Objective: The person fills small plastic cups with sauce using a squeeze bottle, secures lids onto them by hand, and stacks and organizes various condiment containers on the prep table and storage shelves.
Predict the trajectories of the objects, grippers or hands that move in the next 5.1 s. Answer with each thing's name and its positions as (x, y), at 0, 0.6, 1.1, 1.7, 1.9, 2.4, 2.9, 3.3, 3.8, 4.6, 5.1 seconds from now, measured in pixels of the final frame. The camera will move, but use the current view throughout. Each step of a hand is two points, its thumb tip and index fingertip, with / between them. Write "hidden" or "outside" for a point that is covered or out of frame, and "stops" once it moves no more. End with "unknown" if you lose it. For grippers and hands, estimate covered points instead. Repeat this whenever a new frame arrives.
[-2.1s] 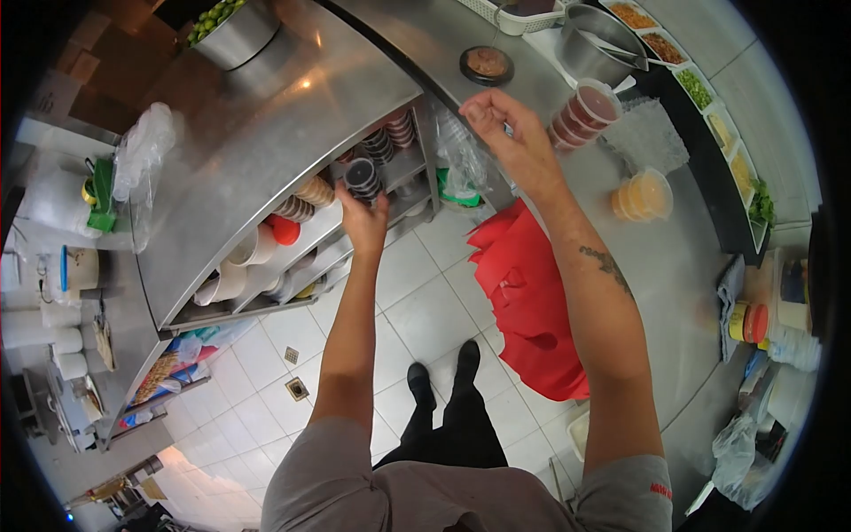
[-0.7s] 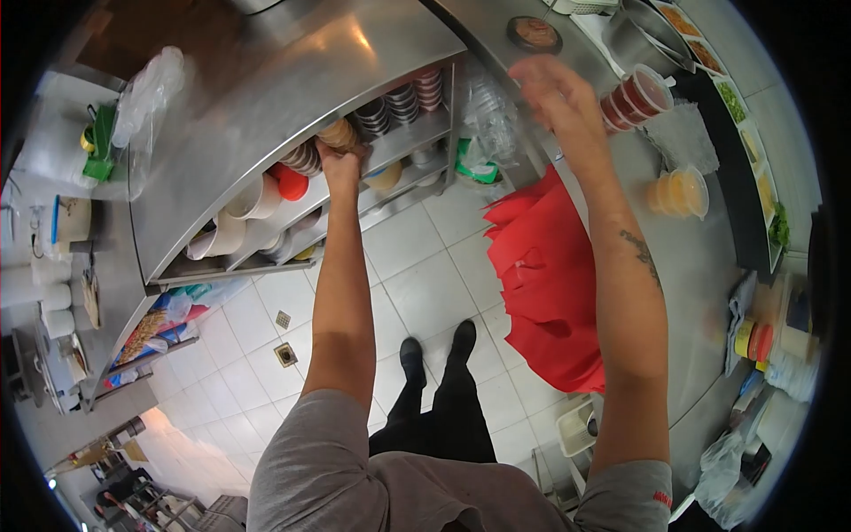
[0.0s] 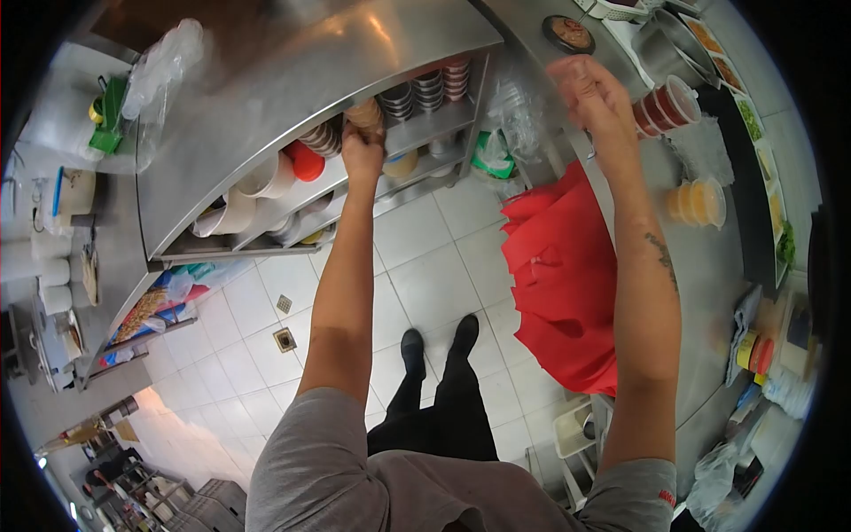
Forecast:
stack of tan sauce cups: (366, 118) (394, 100) stops
stack of brown sauce cups: (323, 138) (324, 136) (340, 130) (351, 126) stops
stack of yellow sauce cups: (695, 203) (695, 203) (695, 203) (695, 203) (695, 203) (695, 203) (695, 203) (704, 190) (697, 148) (404, 94) (390, 98)
left hand: (381, 129)/(365, 120) (330, 147)/(315, 130) (344, 142)/(326, 114) (362, 166)/(353, 150) (606, 112)/(596, 58) (675, 145)/(705, 104) (689, 135)/(713, 100) (694, 227)/(721, 199) (684, 189)/(709, 129) (418, 97)/(390, 72) (407, 100)/(386, 71)
right hand: (571, 65)/(554, 79) (571, 62)/(555, 78) (571, 62)/(554, 78) (552, 76)/(554, 77) (542, 84)/(546, 71) (537, 87)/(551, 85) (548, 85)/(559, 83) (541, 89)/(553, 88) (563, 74)/(561, 74) (557, 74)/(560, 76) (556, 74)/(556, 74)

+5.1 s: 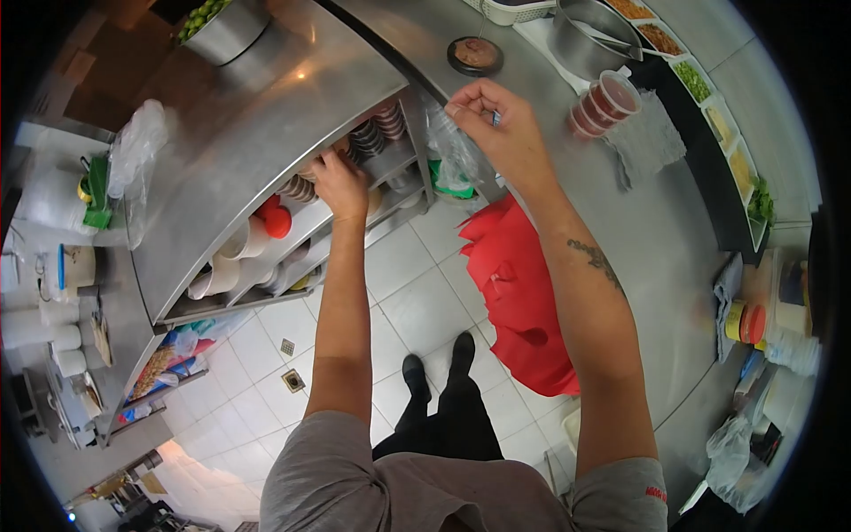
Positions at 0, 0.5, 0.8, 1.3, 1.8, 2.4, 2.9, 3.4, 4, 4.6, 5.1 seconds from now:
stack of red sauce cups: (609, 100) (609, 100) (609, 100) (624, 98) (621, 103) (620, 103) (626, 106) (620, 78) (443, 58) (457, 74) (446, 76)
left hand: (344, 155)/(319, 134) (343, 151)/(327, 130) (375, 181)/(369, 160) (611, 133)/(636, 91) (607, 133)/(628, 95) (607, 140)/(626, 85) (609, 134)/(634, 87) (625, 119)/(627, 53) (464, 100)/(435, 31) (474, 110)/(443, 52) (461, 105)/(431, 55)
right hand: (449, 110)/(452, 108) (448, 110)/(452, 108) (448, 111)/(455, 109) (427, 142)/(442, 132) (434, 126)/(445, 121) (432, 128)/(446, 120) (437, 121)/(447, 114) (436, 125)/(448, 117) (450, 112)/(468, 60) (443, 118)/(454, 65) (441, 127)/(451, 71)

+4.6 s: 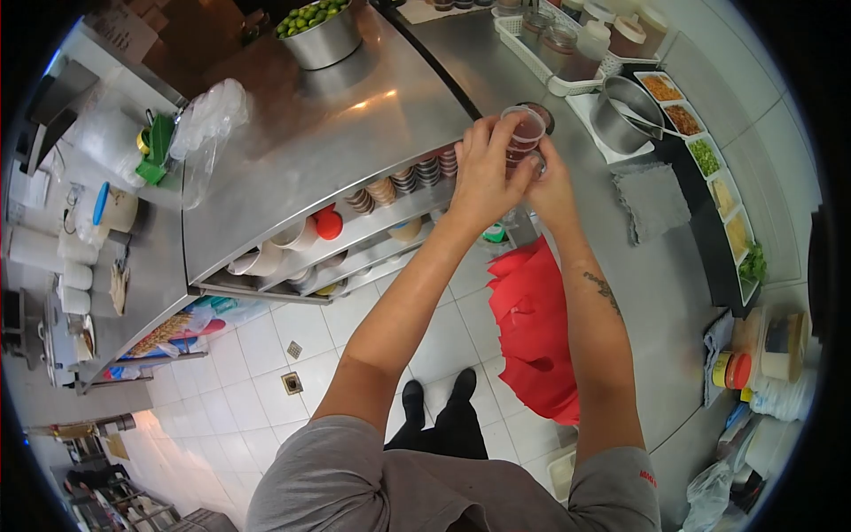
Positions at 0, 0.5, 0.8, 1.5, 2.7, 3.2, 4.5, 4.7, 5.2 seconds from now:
stack of red sauce cups: (521, 134) (513, 134) (516, 134) (506, 134) (354, 143) stops
short stack of red sauce cups: hidden hidden hidden (506, 162) (439, 180) (430, 171) (432, 170) hidden hidden
left hand: (531, 164)/(518, 117) (522, 159)/(509, 118) (523, 159)/(512, 119) (510, 154)/(509, 120) (365, 152)/(352, 137) (366, 152)/(356, 135) (363, 150)/(354, 132) stops
right hand: (505, 166)/(520, 126) (502, 173)/(516, 131) (501, 174)/(517, 131) (496, 177)/(515, 131) (434, 200)/(456, 165) (415, 169)/(436, 147) (425, 172)/(438, 155) (421, 223)/(423, 203) (525, 142)/(529, 131)

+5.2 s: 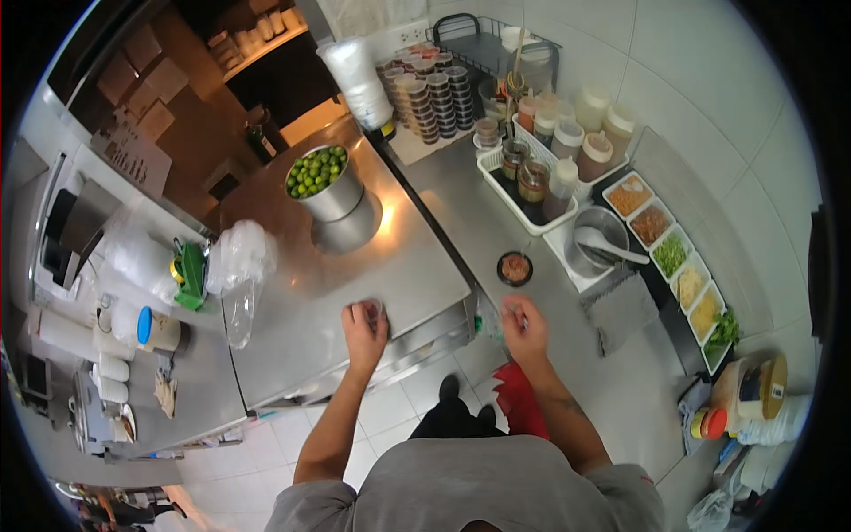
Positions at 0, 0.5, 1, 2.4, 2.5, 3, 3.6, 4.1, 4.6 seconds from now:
stack of red sauce cups: (372, 314) (407, 48) (401, 47) hidden hidden hidden hidden hidden hidden
squeeze bottle of dark sauce: hidden hidden hidden (155, 344) (155, 344) (155, 344) (195, 376) (296, 393) (450, 204)
left hand: (382, 316)/(371, 305) (410, 54)/(405, 46) (403, 51)/(406, 48) (198, 385)/(189, 377) (177, 384)/(168, 379) (151, 348)/(135, 340) (184, 389)/(173, 364) (282, 423)/(267, 374) (460, 240)/(444, 145)
right hand: (503, 311)/(506, 301) (543, 318)/(544, 315) (542, 321)/(542, 316) (463, 343)/(468, 336) (373, 337)/(377, 329) (170, 356)/(169, 344) (193, 392)/(188, 365) (289, 417)/(301, 380) (534, 390)/(552, 378)

